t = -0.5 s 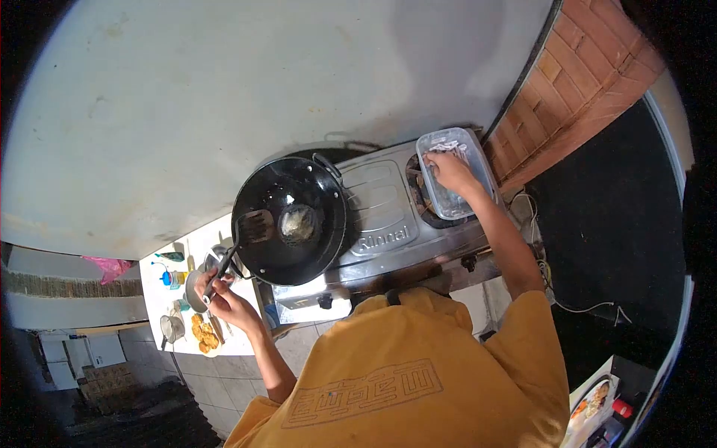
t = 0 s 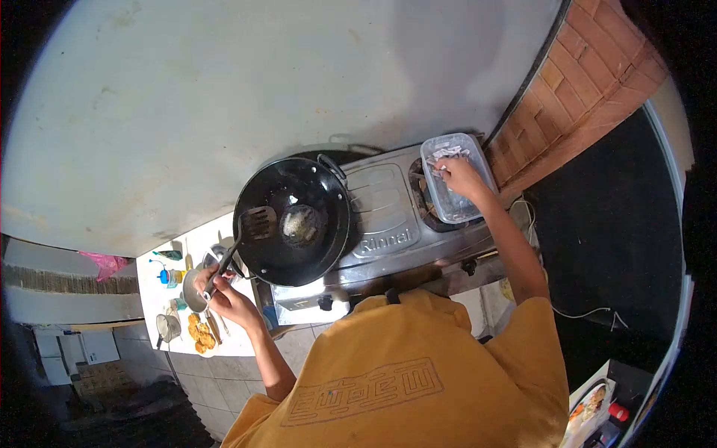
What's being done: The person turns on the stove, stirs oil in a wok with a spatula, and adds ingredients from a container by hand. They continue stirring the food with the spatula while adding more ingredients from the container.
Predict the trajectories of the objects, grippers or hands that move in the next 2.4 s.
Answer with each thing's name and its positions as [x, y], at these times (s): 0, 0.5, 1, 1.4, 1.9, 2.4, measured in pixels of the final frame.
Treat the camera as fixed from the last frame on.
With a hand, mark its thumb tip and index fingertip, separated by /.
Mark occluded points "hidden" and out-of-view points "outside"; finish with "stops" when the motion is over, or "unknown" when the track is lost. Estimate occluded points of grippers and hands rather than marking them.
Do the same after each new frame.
black slotted spatula: [237, 243] [234, 245] [232, 246] [223, 249] [202, 265] [217, 246]
pinch of sliced shallots: hidden hidden [445, 167] [434, 161] [283, 240] [263, 240]
left hand: [215, 277]/[218, 270] [215, 276]/[217, 270] [213, 276]/[216, 270] [208, 278]/[214, 272] [195, 291]/[201, 281] [204, 272]/[210, 265]
right hand: [444, 174]/[439, 169] [443, 181]/[443, 174] [444, 181]/[444, 176] [440, 160]/[442, 154] [297, 239]/[297, 235] [411, 157]/[409, 151]

